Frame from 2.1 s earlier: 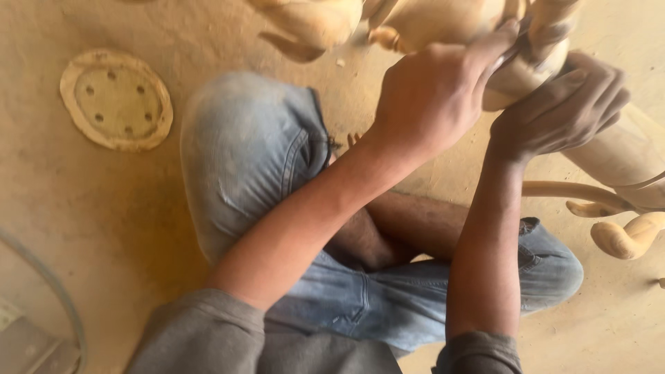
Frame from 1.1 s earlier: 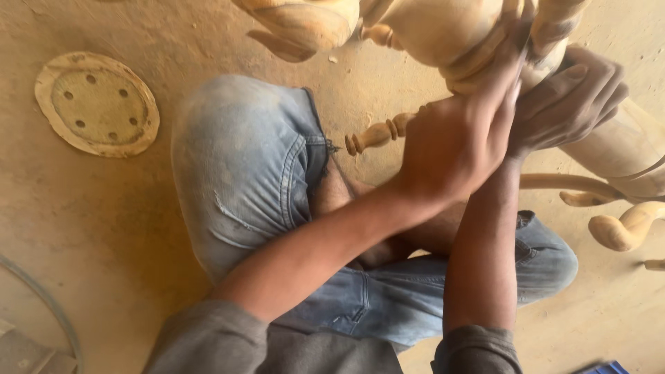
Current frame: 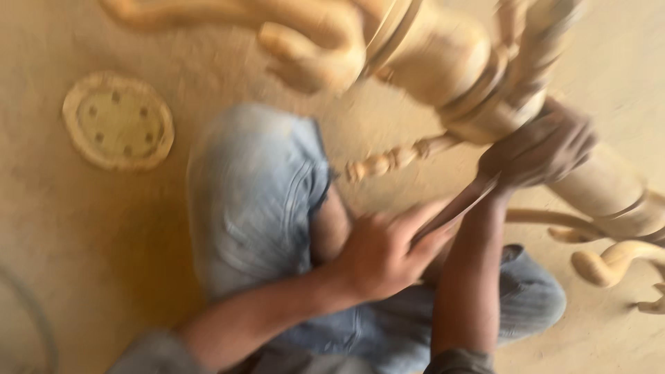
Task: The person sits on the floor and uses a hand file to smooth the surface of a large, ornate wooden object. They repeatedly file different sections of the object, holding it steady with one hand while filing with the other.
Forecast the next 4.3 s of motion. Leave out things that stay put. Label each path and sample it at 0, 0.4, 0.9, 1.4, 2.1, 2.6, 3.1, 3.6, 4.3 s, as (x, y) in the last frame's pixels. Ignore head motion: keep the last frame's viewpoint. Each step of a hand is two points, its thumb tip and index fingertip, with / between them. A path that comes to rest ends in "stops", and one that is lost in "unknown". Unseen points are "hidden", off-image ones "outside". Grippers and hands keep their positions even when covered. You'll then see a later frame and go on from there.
ornate wooden coat stand: (504, 109) (493, 121) (489, 119) (494, 110) (464, 106) (460, 100) (456, 95) (450, 101) (456, 102)
flat hand file: (457, 211) (444, 226) (432, 239) (450, 78) (441, 91) (436, 99) (413, 104) (385, 111) (447, 81)
left hand: (451, 224)/(454, 187) (435, 268)/(456, 251) (408, 250)/(408, 230) (448, 98)/(433, 88) (450, 89)/(453, 70) (435, 101)/(434, 84) (439, 94)/(441, 79) (380, 142)/(380, 97) (433, 96)/(437, 71)
right hand: (559, 115)/(548, 105) (543, 134)/(532, 124) (540, 126)/(531, 113) (407, 196)/(413, 181) (549, 91)/(564, 91) (544, 92)/(554, 96) (540, 90)/(547, 95) (541, 98)/(544, 94) (545, 103)/(543, 100)

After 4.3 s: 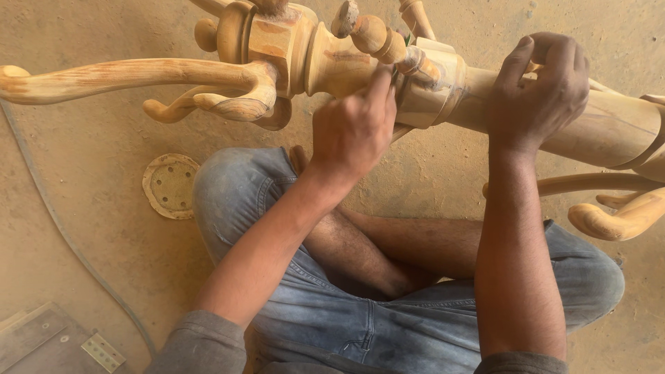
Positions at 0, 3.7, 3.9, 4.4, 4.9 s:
ornate wooden coat stand: (434, 87) hidden (419, 98) (433, 100) (438, 100)
flat hand file: (399, 71) hidden (382, 88) (390, 100) (399, 114)
left hand: (391, 88)/(388, 66) (369, 120)/(368, 85) (375, 110)/(374, 81) (387, 107)/(385, 73) (410, 115)/(399, 79)

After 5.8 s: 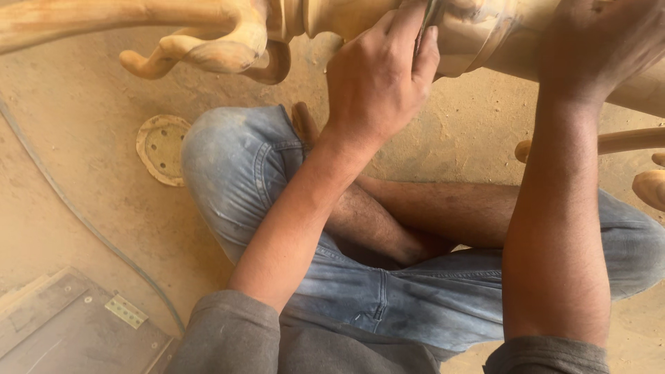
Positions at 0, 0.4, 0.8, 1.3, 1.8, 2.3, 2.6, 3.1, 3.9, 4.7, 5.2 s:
ornate wooden coat stand: (478, 36) (475, 34) (472, 23) (457, 37) (462, 29) (468, 27) (474, 32) (478, 29) (494, 10) (474, 22) (469, 24)
flat hand file: (427, 23) (432, 23) (429, 26) (428, 21) (416, 39) (433, 15) (427, 30) (405, 73) (435, 12) (420, 19) (428, 18)
left hand: (431, 26)/outside (425, 32)/outside (434, 35)/outside (405, 46)/(418, 7) (413, 60)/(414, 8) (418, 53)/(430, 3) (415, 77)/(417, 22) (397, 109)/(387, 66) (426, 56)/(421, 7) (423, 66)/(422, 9) (415, 52)/(418, 10)
right hand: outside/(598, 6) outside outside outside/(578, 0) outside outside outside/(592, 1) outside outside outside outside

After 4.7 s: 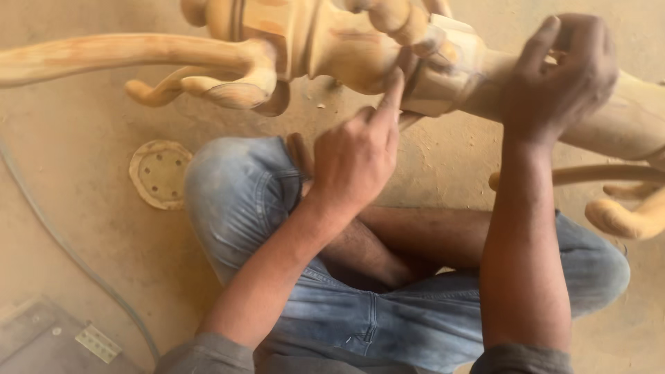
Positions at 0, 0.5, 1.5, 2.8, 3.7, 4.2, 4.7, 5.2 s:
ornate wooden coat stand: (449, 73) (445, 74) (463, 72) (469, 83) (452, 62) (470, 87) (477, 89) (486, 88)
flat hand file: (405, 71) (412, 71) (403, 60) (408, 218) (435, 215) (462, 157) (441, 87) (438, 67)
left hand: (408, 108)/(407, 63) (402, 97)/(404, 64) (402, 82)/(411, 33) (383, 240)/(387, 216) (398, 196)/(382, 168) (388, 177)/(372, 166) (396, 187)/(381, 176) (386, 183)/(379, 177)
right hand: (562, 40)/(558, 47) (548, 39)/(547, 41) (571, 40)/(557, 41) (594, 46)/(587, 47) (462, 227)/(481, 204) (453, 180)/(472, 163) (429, 104)/(440, 104) (431, 89)/(440, 78)

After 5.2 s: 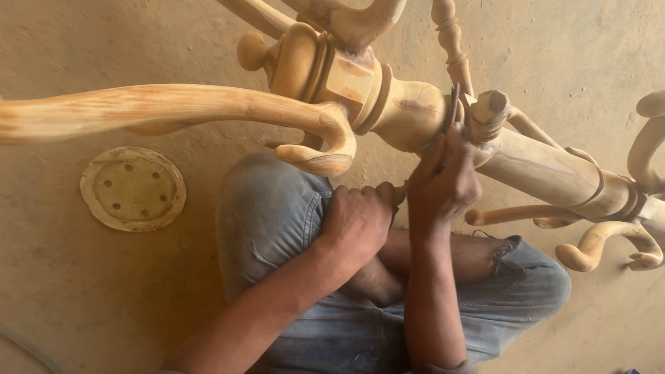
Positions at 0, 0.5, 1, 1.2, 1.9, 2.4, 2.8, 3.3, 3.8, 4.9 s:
ornate wooden coat stand: (480, 140) (477, 142) (477, 135) (475, 132) (470, 129) (463, 127) (466, 117) (472, 115) (484, 123) (480, 125)
flat hand file: (451, 119) (446, 145) (427, 110) (432, 106) (433, 114) (418, 158) (419, 122) (414, 107) (430, 103) (426, 103)
left hand: (384, 206)/(378, 201) (380, 207)/(377, 199) (389, 204)/(381, 195) (391, 202)/(384, 196) (384, 188)/(383, 187) (371, 189)/(369, 183) (388, 183)/(375, 174) (393, 180)/(380, 168) (398, 190)/(384, 180) (396, 185)/(380, 183)
right hand: (443, 136)/(451, 129) (426, 160)/(459, 131) (415, 135)/(432, 102) (408, 138)/(434, 99) (427, 123)/(442, 82) (424, 183)/(423, 146) (439, 134)/(441, 130) (427, 116)/(447, 94) (424, 127)/(433, 91) (423, 112)/(422, 94)

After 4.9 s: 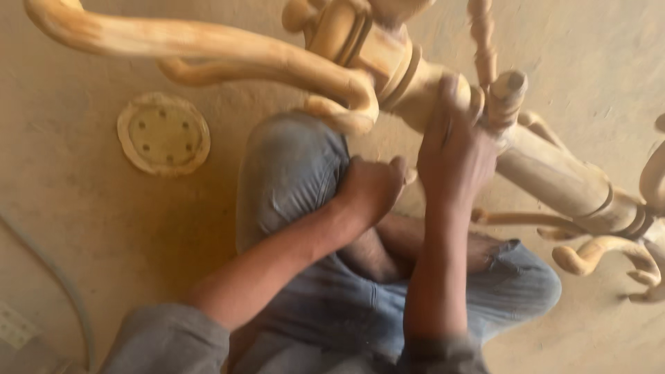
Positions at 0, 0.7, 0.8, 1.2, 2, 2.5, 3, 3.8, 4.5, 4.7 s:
ornate wooden coat stand: (497, 130) (486, 131) (485, 130) (474, 133) (474, 128) (485, 126) (500, 123) (485, 142) (476, 134) (470, 131)
flat hand file: (447, 99) (434, 76) (433, 73) (412, 101) (415, 60) (429, 95) (453, 140) (462, 194) (452, 205) (448, 197)
left hand: (406, 177)/(391, 174) (388, 170)/(385, 167) (387, 171)/(384, 171) (384, 169)/(379, 176) (380, 169)/(376, 171) (389, 169)/(385, 164) (400, 170)/(395, 169) (398, 200)/(387, 191) (412, 187)/(412, 123) (413, 182)/(423, 107)
right hand: (443, 107)/(445, 90) (421, 100)/(435, 76) (418, 94)/(436, 69) (409, 101)/(427, 71) (405, 82)/(419, 54) (425, 78)/(437, 51) (451, 153)/(459, 124) (455, 204)/(479, 184) (449, 220)/(458, 200) (447, 213)/(455, 191)

